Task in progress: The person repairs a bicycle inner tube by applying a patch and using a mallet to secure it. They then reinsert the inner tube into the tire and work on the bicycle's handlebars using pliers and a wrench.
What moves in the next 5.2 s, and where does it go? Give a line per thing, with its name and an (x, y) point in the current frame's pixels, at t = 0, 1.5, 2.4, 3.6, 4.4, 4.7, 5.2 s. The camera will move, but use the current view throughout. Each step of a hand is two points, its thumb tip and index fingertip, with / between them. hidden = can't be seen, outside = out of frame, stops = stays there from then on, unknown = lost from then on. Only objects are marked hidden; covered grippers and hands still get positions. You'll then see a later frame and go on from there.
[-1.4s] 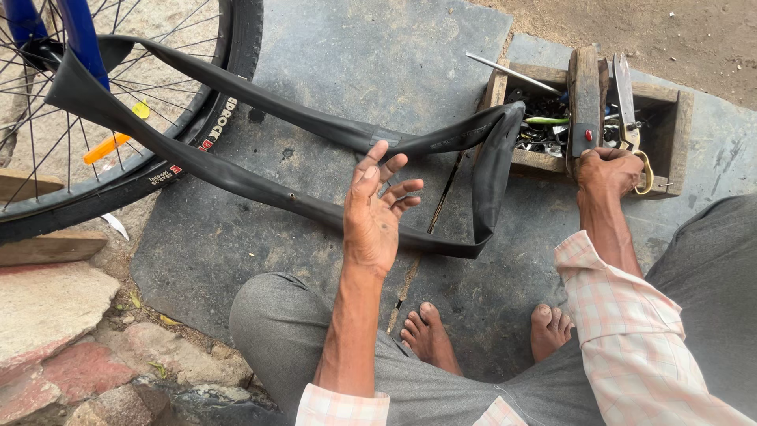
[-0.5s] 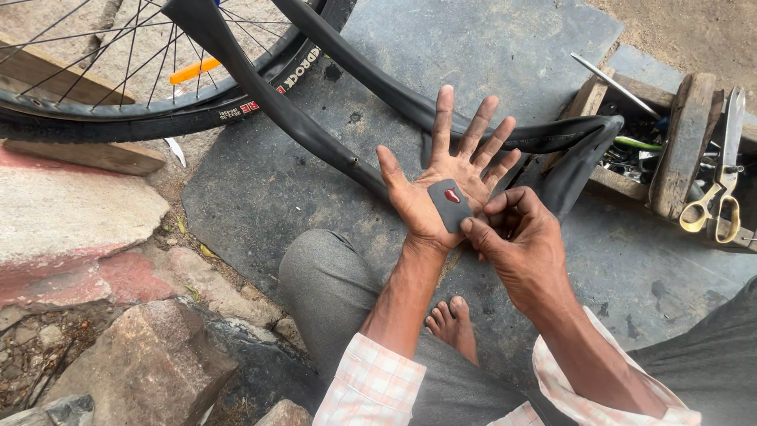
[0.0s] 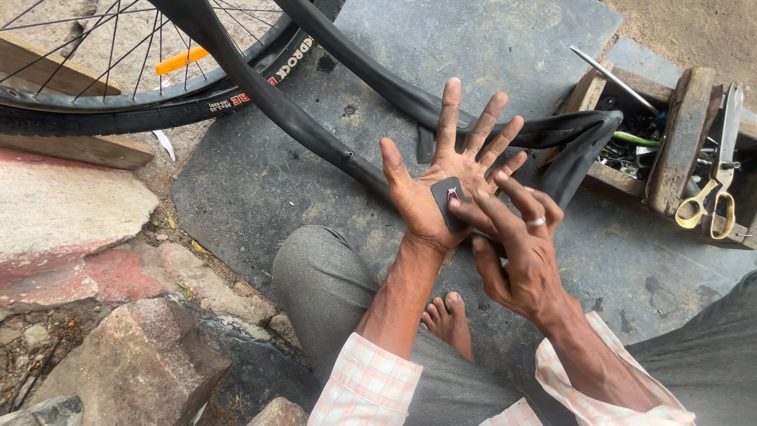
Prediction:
black rubber patch: (450, 202) (450, 194) (450, 188) (447, 190) (438, 191) stops
left hand: (376, 144)/(455, 86) (378, 146)/(444, 88) (374, 139)/(445, 88) (384, 142)/(457, 94) (357, 142)/(427, 84) (358, 143)/(427, 85) (360, 142)/(433, 86)
right hand: (479, 234)/(468, 202) (463, 240)/(493, 183) (457, 241)/(487, 177) (444, 237)/(452, 176) (470, 247)/(491, 197) (458, 260)/(478, 212) (460, 251)/(481, 203)

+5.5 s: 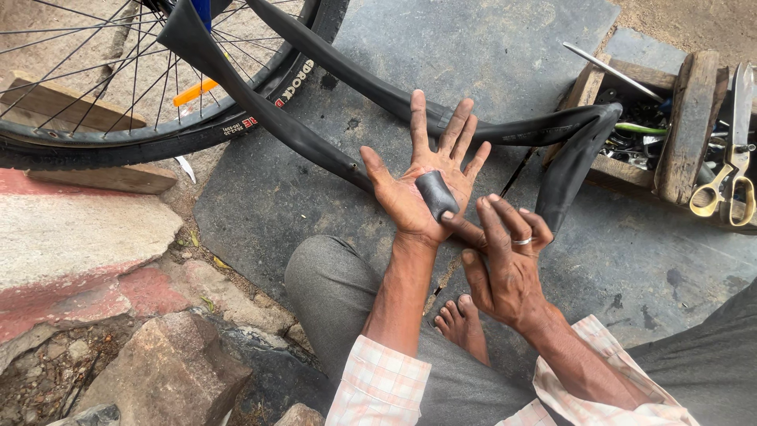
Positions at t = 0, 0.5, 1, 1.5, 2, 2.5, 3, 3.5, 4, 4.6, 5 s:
black rubber patch: (436, 194) (432, 203) (432, 206) (433, 214) (435, 262) (434, 257) (455, 212) (485, 214) (503, 210) (731, 183) (744, 213)
black bicycle inner tube: (436, 118) (436, 118) (436, 118) (436, 118) (436, 118) (436, 118) (436, 118) (436, 118) (436, 118) (457, 123) (475, 121)
left hand: (354, 153)/(420, 94) (352, 156)/(416, 94) (349, 155)/(414, 95) (348, 150)/(421, 82) (342, 182)/(441, 88) (344, 181)/(440, 88) (418, 142)/(460, 118) (457, 144)/(491, 129) (462, 147)/(495, 133) (576, 181)/(546, 145) (561, 208)/(553, 179)
right hand: (465, 248)/(480, 204) (469, 243)/(466, 209) (451, 266)/(467, 229) (556, 198)/(596, 175) (559, 203)/(594, 182) (548, 207)/(567, 198) (472, 264)/(468, 235) (487, 254)/(493, 210) (529, 217)/(528, 190) (743, 176)/(751, 179) outside

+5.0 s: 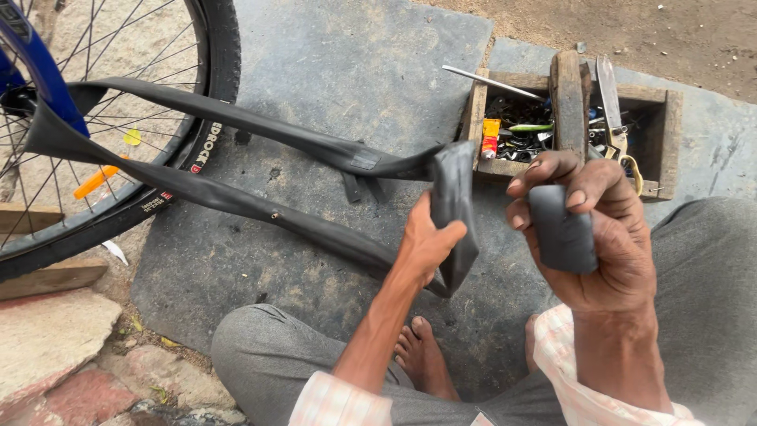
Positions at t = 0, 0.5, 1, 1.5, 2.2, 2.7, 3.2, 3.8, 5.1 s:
black rubber patch: (562, 228) (535, 198) (505, 215) (485, 228) (482, 221) (480, 216) (448, 233) (425, 234) (421, 232)
black bicycle inner tube: (364, 160) (354, 173) stops
left hand: (463, 224)/(455, 195) (444, 294)/(410, 234) (445, 283)/(413, 220) (439, 276)/(406, 217) (433, 275)/(399, 214) (432, 275)/(398, 216) (436, 276)/(401, 217) stops
right hand: (594, 225)/(581, 215) (548, 206)/(544, 190) (515, 216)/(520, 202) (496, 228)/(501, 211) unknown

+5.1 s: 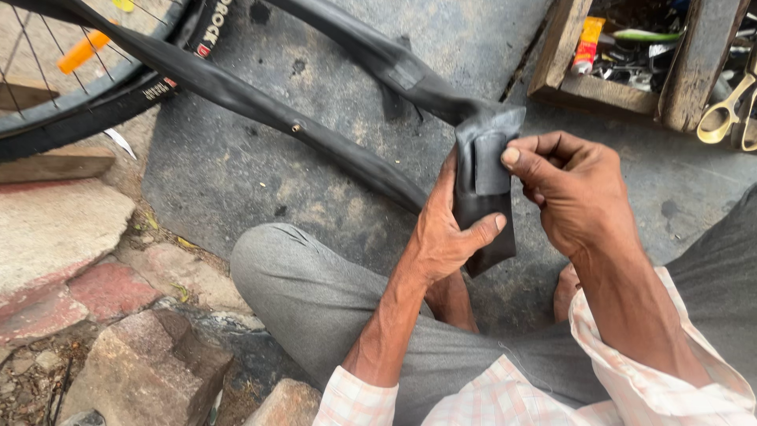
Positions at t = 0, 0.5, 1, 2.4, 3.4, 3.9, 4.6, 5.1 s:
black rubber patch: (492, 163) (493, 165) (495, 160) (490, 160) (502, 169) (499, 169) (495, 171) (477, 186)
black bicycle inner tube: (405, 73) (405, 77) (406, 75) (409, 68) (407, 76) (409, 76) (409, 76) (407, 94)
left hand: (505, 222)/(469, 141) (505, 222)/(470, 141) (507, 224)/(470, 139) (496, 222)/(470, 138) (496, 232)/(482, 150) (493, 230)/(478, 145) (484, 232)/(473, 144) (474, 243)/(461, 158)
right hand: (510, 156)/(514, 152) (505, 156)/(514, 147) (492, 163)/(533, 139) (516, 150)/(536, 109) (492, 157)/(543, 91) (484, 183)/(537, 101) (512, 148)/(543, 93) (478, 151)/(515, 91)

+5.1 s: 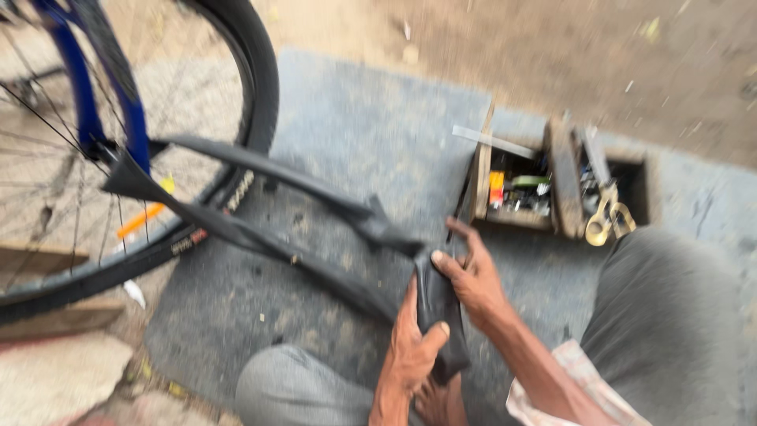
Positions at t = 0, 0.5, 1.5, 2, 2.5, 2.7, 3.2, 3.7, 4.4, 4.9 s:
black rubber patch: (435, 284) (390, 279) (487, 282) (387, 214) (409, 209) (445, 187) (428, 175) (437, 172) stops
black bicycle inner tube: (378, 228) (344, 243) (394, 203) (391, 168) (407, 165) (415, 135) (395, 120) (395, 117) (399, 123) (405, 120)
wooden toolbox: (563, 187) (563, 187) (564, 193) (525, 194) (460, 189) stops
brass-handled scissors: (606, 193) (606, 193) (606, 193) (606, 193) (606, 193) (606, 193) (488, 181) (570, 170) (532, 151) (517, 152)
left hand: (441, 327)/(421, 266) (398, 329)/(382, 263) (493, 279)/(476, 266) (402, 221)/(399, 203) (426, 234)/(425, 224) (455, 227)/(450, 217) (430, 189)/(417, 187) (440, 187)/(429, 166) (450, 187)/(440, 165) (453, 186)/(440, 167)
right hand: (431, 260)/(448, 221) (396, 257)/(408, 212) (511, 283)/(502, 270) (524, 230)/(519, 199) (448, 147)/(456, 173) (431, 133)/(418, 136) (481, 186)/(484, 168) (514, 284)/(504, 267) (516, 280)/(501, 260) (514, 270)/(502, 252)

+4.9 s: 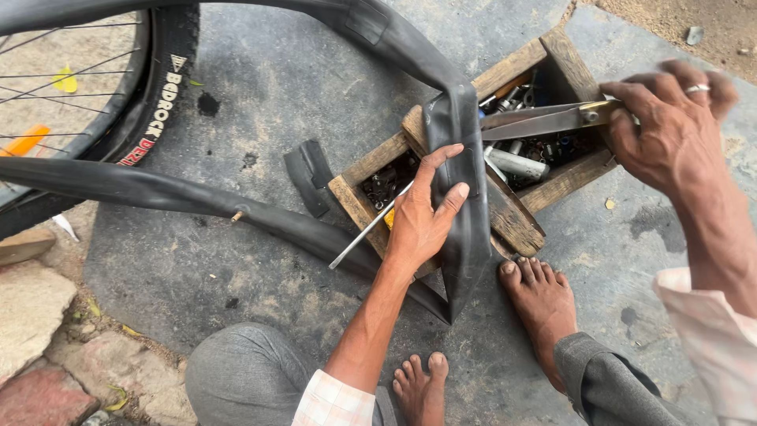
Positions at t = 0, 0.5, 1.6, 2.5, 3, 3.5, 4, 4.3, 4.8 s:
black bicycle inner tube: (408, 50) (408, 54) (431, 73) (446, 112) (448, 130) (448, 127) stops
brass-handled scissors: (588, 114) (687, 181) (599, 208) stops
grey T-handle metal tool: (517, 161) (517, 161) (619, 145) (496, 177) (504, 178) (505, 175) (478, 193) (483, 191) (488, 190)
left hand: (469, 187)/(455, 146) (467, 187)/(454, 145) (466, 187)/(452, 147) (469, 189)/(454, 146) (477, 193)/(455, 144) (478, 204)/(451, 140) stops
right hand: (525, 284)/(516, 255) (704, 212)/(692, 212) (632, 167)/(650, 137) (496, 206)/(489, 146) (499, 186)/(518, 137) (525, 183)/(531, 157) (497, 195)/(503, 148) (501, 187)/(510, 145) (506, 195)/(513, 154)

